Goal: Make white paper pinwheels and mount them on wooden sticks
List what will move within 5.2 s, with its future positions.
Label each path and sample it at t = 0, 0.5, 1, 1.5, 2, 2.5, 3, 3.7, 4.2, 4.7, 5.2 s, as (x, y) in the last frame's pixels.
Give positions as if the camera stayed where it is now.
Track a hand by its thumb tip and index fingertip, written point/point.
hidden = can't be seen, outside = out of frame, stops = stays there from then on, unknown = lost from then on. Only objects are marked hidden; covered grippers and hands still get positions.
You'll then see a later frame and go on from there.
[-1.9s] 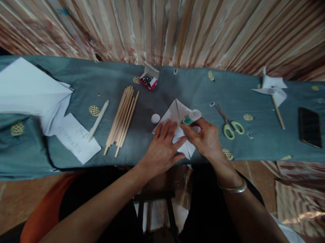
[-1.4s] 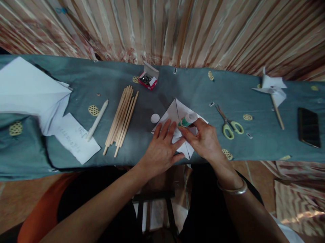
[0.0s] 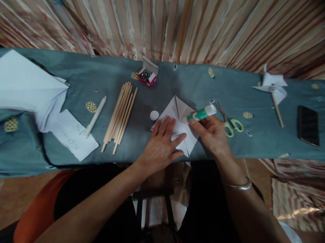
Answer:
green and white glue stick: (202, 114) (194, 115) (194, 118) (194, 115) (194, 114) (189, 115) (190, 118) (217, 111) (208, 110) (185, 117) (180, 121)
left hand: (182, 153)/(186, 135) (182, 153)/(186, 136) (183, 153)/(186, 135) (182, 154)/(186, 135) (182, 154)/(186, 135) (183, 154)/(185, 135) (183, 154)/(186, 135) (185, 157)/(184, 135) (156, 115)/(157, 107) (161, 120)/(157, 108) (161, 125)/(159, 113)
right hand: (190, 120)/(191, 118) (185, 123)/(186, 120) (185, 126)/(186, 123) (184, 122)/(186, 122) (184, 121)/(187, 121) (181, 122)/(184, 123) (182, 127)/(184, 126) (222, 108)/(214, 111) (213, 112)/(207, 108) (187, 121)/(185, 111) (182, 124)/(179, 115)

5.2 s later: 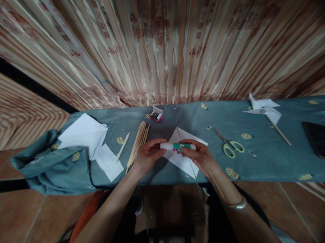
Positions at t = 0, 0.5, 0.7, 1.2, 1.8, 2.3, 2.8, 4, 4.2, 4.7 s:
green and white glue stick: (181, 147) (178, 151) (174, 154) (127, 135) (132, 138) stops
white glue stick cap: (164, 146) (164, 152) (160, 155) hidden hidden hidden hidden hidden hidden hidden
left hand: (168, 151)/(166, 142) (169, 156)/(170, 148) (169, 157)/(170, 152) (126, 139)/(124, 134) (171, 164)/(174, 157) (185, 170)/(188, 166) (186, 170)/(188, 169) (184, 168)/(188, 165) stops
right hand: (182, 150)/(180, 143) (176, 151)/(175, 149) (172, 153)/(171, 150) (183, 145)/(181, 141) (200, 149)/(196, 147) (200, 158)/(191, 155) (193, 166)/(192, 167) (195, 160)/(187, 156) (194, 162)/(185, 155) (188, 165)/(180, 155)

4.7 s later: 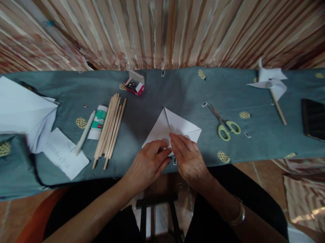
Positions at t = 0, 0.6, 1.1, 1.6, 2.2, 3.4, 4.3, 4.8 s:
white paper square with diagonal cuts: (171, 134) (173, 136) (168, 133) (178, 144) stops
left hand: (169, 158)/(172, 152) (158, 148)/(163, 145) (174, 162)/(175, 156) (169, 167)/(172, 163) (170, 168)/(173, 164) (172, 168)/(181, 162) (173, 166)/(179, 159) (172, 165)/(179, 159)
right hand: (175, 152)/(165, 141) (195, 137)/(193, 125) (192, 143)/(188, 136) (191, 163)/(183, 154) (190, 160)/(187, 161) (186, 153)/(188, 152) (181, 149)/(182, 150) (183, 149)/(179, 147)

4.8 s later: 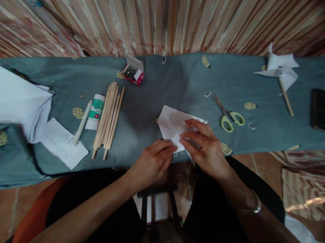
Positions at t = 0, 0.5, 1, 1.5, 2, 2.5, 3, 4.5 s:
left hand: (172, 156)/(179, 150) (172, 155)/(179, 150) (174, 155)/(178, 151) (158, 136)/(164, 133) (175, 153)/(179, 149) (169, 153)/(171, 150) (173, 158)/(185, 150) (174, 156)/(180, 149)
right hand: (183, 140)/(180, 138) (185, 142)/(174, 137) (180, 147)/(169, 137) (197, 131)/(193, 119) (202, 135)/(191, 127) (198, 150)/(189, 146) (185, 138)/(181, 138) (182, 136)/(178, 136)

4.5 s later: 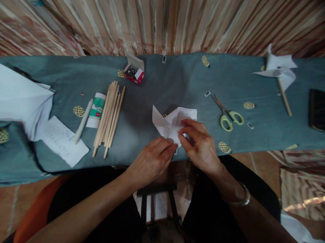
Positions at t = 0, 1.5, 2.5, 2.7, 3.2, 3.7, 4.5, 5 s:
white paper square with diagonal cuts: (174, 126) (174, 125) (166, 123) (167, 124) (168, 125) (173, 131) stops
left hand: (174, 154)/(179, 147) (174, 154)/(179, 149) (170, 149)/(173, 140) (172, 150)/(174, 145) (162, 150)/(164, 147) (165, 156)/(165, 155) (171, 157)/(180, 150) (172, 158)/(180, 151)
right hand: (182, 135)/(177, 134) (178, 142)/(169, 132) (195, 126)/(191, 120) (196, 128)/(191, 124) (199, 141)/(187, 132) (191, 144)/(188, 143) (178, 135)/(174, 136) (178, 136)/(175, 134)

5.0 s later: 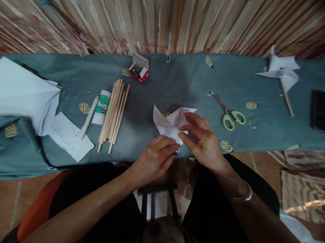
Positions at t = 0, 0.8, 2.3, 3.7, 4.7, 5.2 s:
left hand: (175, 155)/(183, 148) (174, 155)/(183, 147) (175, 153)/(180, 147) (176, 156)/(182, 146) (159, 138)/(154, 115) (171, 146)/(174, 133)
right hand: (181, 134)/(178, 131) (180, 134)/(176, 134) (179, 140)/(169, 131) (182, 138)/(171, 133) (182, 141)/(172, 132) (178, 146)/(171, 133)

